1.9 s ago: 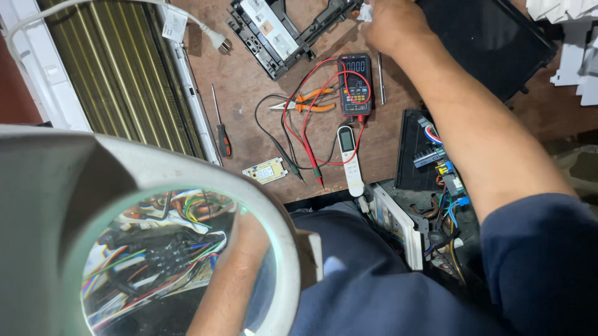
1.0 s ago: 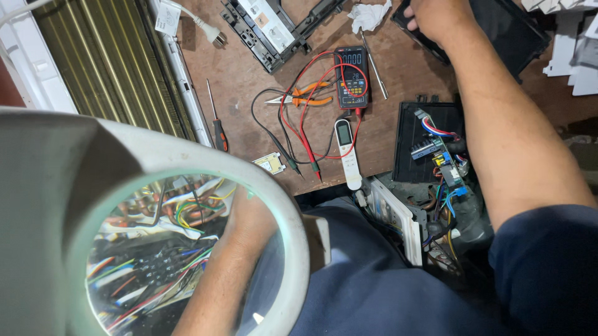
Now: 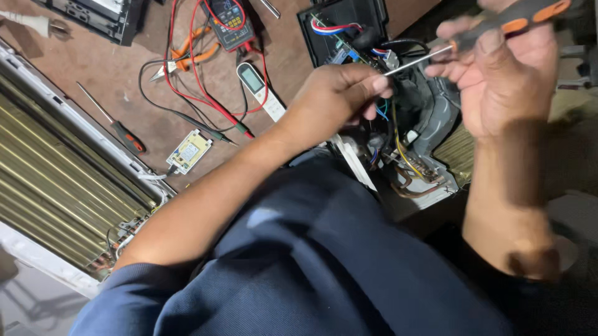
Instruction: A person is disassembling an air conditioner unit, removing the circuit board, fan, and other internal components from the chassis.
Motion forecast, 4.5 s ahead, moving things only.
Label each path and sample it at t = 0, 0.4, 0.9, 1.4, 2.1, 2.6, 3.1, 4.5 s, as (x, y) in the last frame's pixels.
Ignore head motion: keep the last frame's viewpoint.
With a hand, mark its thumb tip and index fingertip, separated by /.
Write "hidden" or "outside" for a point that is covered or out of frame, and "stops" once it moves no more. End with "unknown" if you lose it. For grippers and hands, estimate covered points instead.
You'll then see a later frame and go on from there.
large screwdriver with black and orange handle: (477, 35) (489, 61) (463, 58) (458, 54) (470, 81) (359, 105) (188, 85) (203, 86)
green circuit board with wires: (348, 51) (364, 63) (366, 67) (367, 69) (363, 66) (369, 68) (369, 68) (360, 51)
left hand: (382, 85)/(388, 103) (390, 103)/(371, 109) (387, 101)/(379, 106) (384, 105)/(376, 109) (339, 83)/(325, 84) (358, 101)/(359, 106) (199, 91)/(189, 91) (410, 57)/(408, 49)
right hand: (485, 40)/(482, 16) (483, 63)/(487, 53) (462, 54)/(471, 47) (472, 41)/(468, 43) (454, 87)/(457, 88) (361, 131)/(367, 124) (404, 84)/(408, 67) (411, 82)/(394, 61)

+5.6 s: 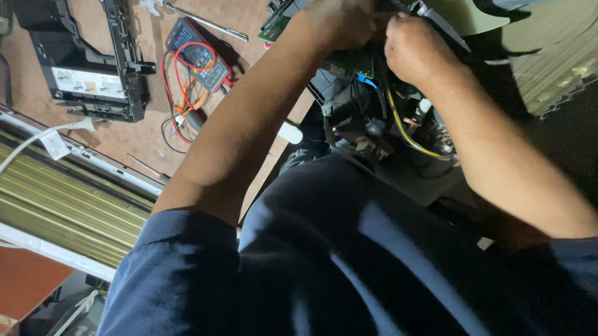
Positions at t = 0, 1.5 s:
left hand: (377, 22)/(361, 25) (372, 31)/(364, 40)

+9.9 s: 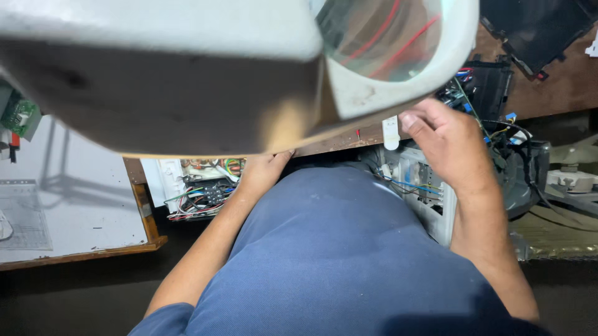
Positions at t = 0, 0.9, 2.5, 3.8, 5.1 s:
orange-handled long-nose pliers: hidden hidden (410, 99) (439, 285) (404, 215)
left hand: (293, 153)/(293, 148) (255, 204)/(259, 190) (414, 105)/(406, 73) (425, 197)/(420, 202) (425, 212)/(423, 214)
right hand: (406, 125)/(402, 114) (354, 65)/(346, 64) (430, 71)/(426, 77) (441, 300)/(432, 300) (396, 218)/(387, 219)

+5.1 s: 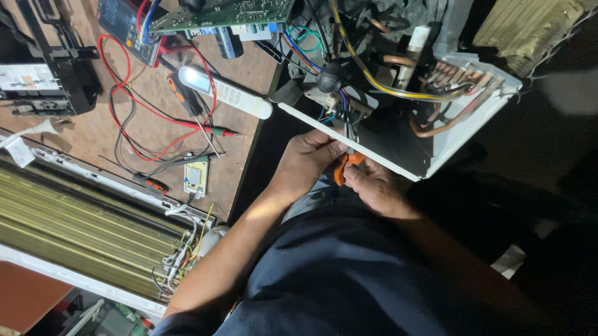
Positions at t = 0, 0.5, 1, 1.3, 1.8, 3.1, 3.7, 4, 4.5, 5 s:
orange-handled long-nose pliers: (349, 161) (348, 162) (354, 159) (358, 161) (354, 171) (406, 100) (402, 74) (412, 60) (410, 50) (407, 45)
left hand: (351, 147)/(356, 149) (349, 149)/(353, 147) (358, 169)/(352, 163) (360, 164)/(347, 163) (361, 178)/(342, 176) (359, 108)/(334, 117) (333, 141)/(327, 127) (360, 112)/(335, 93) (366, 116)/(353, 79) (363, 109)/(340, 76)
right hand: (345, 173)/(342, 178) (343, 174)/(339, 180) (337, 171)/(336, 168) (338, 163)/(334, 151) (339, 187)/(357, 198) (420, 117)/(444, 126) (418, 92)/(456, 83) (421, 66)/(463, 63) (426, 48)/(451, 51) (420, 42)/(452, 40)

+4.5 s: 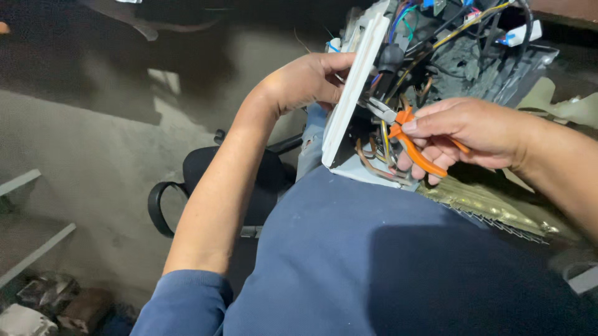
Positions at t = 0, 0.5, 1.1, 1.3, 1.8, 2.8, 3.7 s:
orange-handled long-nose pliers: (404, 123) (409, 121) (405, 123) (403, 126) (430, 123) (402, 113) (420, 96)
left hand: (344, 106)/(375, 83) (352, 102)/(377, 69) (360, 95)/(379, 73) (360, 94)/(377, 73) (354, 97)/(377, 76) (353, 89)/(376, 79) (348, 94)/(375, 79)
right hand: (406, 135)/(404, 152) (414, 131)/(414, 151) (409, 142)/(415, 155) (410, 144)/(412, 156) (439, 141)/(437, 160) (405, 141)/(419, 151) (426, 114)/(429, 130)

